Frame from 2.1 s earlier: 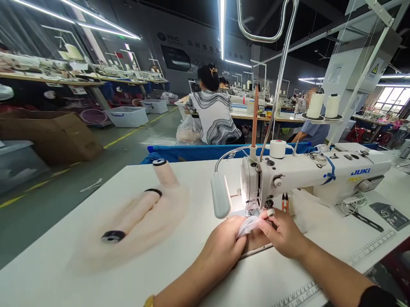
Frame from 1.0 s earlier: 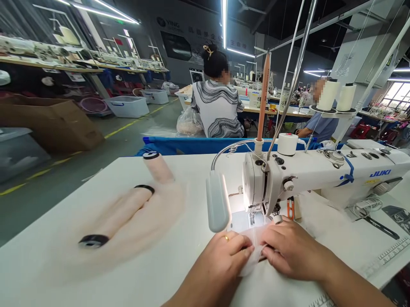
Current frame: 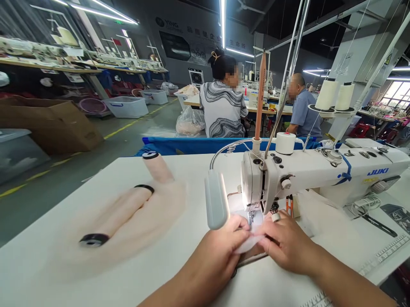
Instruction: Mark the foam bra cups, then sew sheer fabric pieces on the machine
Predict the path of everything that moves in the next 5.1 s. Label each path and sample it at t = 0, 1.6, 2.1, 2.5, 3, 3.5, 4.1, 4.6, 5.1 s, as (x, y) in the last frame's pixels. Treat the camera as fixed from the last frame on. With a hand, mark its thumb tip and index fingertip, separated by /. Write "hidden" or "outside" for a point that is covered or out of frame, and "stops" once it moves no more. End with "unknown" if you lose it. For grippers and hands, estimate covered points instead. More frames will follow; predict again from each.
sheer pale fabric piece: (250, 242) (254, 234) (253, 228) (251, 227) (253, 242) (258, 242) (257, 242) (254, 238) (252, 235)
left hand: (239, 243)/(251, 252) (240, 240)/(252, 244) (240, 233)/(249, 236) (247, 239)/(244, 219) (244, 247)/(246, 251) (244, 252)/(253, 255) (247, 249)/(256, 254) (242, 245)/(255, 252) (240, 241)/(253, 247)
right hand: (261, 239)/(261, 246) (268, 234)/(257, 239) (267, 229)/(257, 228) (268, 227)/(257, 222) (266, 243)/(257, 251) (270, 239)/(259, 246) (269, 244)/(265, 258) (268, 243)/(255, 252) (267, 239)/(253, 247)

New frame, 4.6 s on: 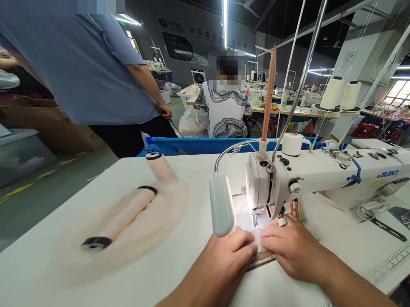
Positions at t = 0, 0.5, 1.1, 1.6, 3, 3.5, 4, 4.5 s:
sheer pale fabric piece: (259, 240) (257, 237) (256, 230) (251, 243) (250, 252) stops
left hand: (247, 248)/(260, 255) (245, 244)/(258, 250) (245, 235)/(253, 223) (235, 230)/(238, 228) (248, 244)/(246, 243) (243, 241)/(235, 247) (243, 256)/(243, 244) (252, 244)/(245, 261)
right hand: (273, 245)/(261, 255) (272, 241)/(258, 249) (276, 235)/(258, 225) (271, 242)/(251, 245) (260, 248)/(257, 245) (261, 250)/(253, 253) (256, 261)/(265, 265) (256, 248)/(258, 249)

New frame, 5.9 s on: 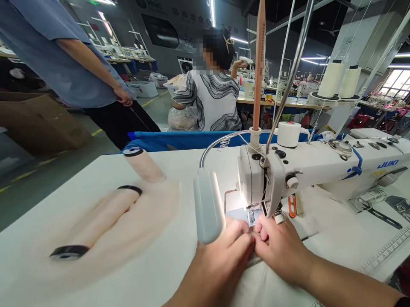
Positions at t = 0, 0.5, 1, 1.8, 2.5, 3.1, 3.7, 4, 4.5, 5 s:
sheer pale fabric piece: (253, 243) (256, 240) (255, 239) (250, 234) (255, 240) (255, 239) (254, 234) (253, 230) (250, 229) (245, 240)
right hand: (262, 236)/(260, 240) (266, 233)/(259, 240) (269, 229)/(259, 235) (260, 233)/(257, 245) (271, 243)/(269, 257) (271, 237)/(260, 243) (273, 234)/(257, 240) (272, 230)/(257, 232) (272, 229)/(256, 232) (273, 232)/(262, 239)

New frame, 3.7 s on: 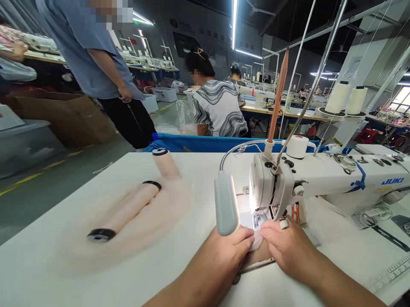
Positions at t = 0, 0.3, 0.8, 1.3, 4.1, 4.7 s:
sheer pale fabric piece: (258, 239) (256, 234) (254, 234) (248, 244) (256, 236) (252, 231)
left hand: (245, 242)/(259, 248) (248, 240)/(257, 242) (249, 238)/(250, 230) (232, 229)/(238, 233) unknown
right hand: (275, 241)/(260, 245) (275, 237)/(260, 237) (274, 236)/(260, 237) (276, 239)/(265, 245) (273, 243)/(266, 253) (277, 239)/(257, 231)

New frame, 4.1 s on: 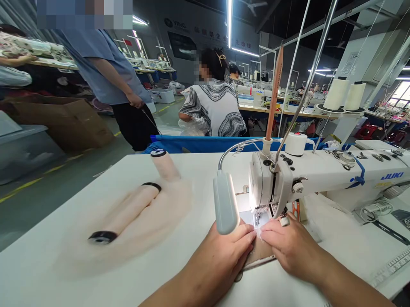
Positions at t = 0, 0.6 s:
right hand: (274, 240)/(267, 250) (278, 236)/(258, 229)

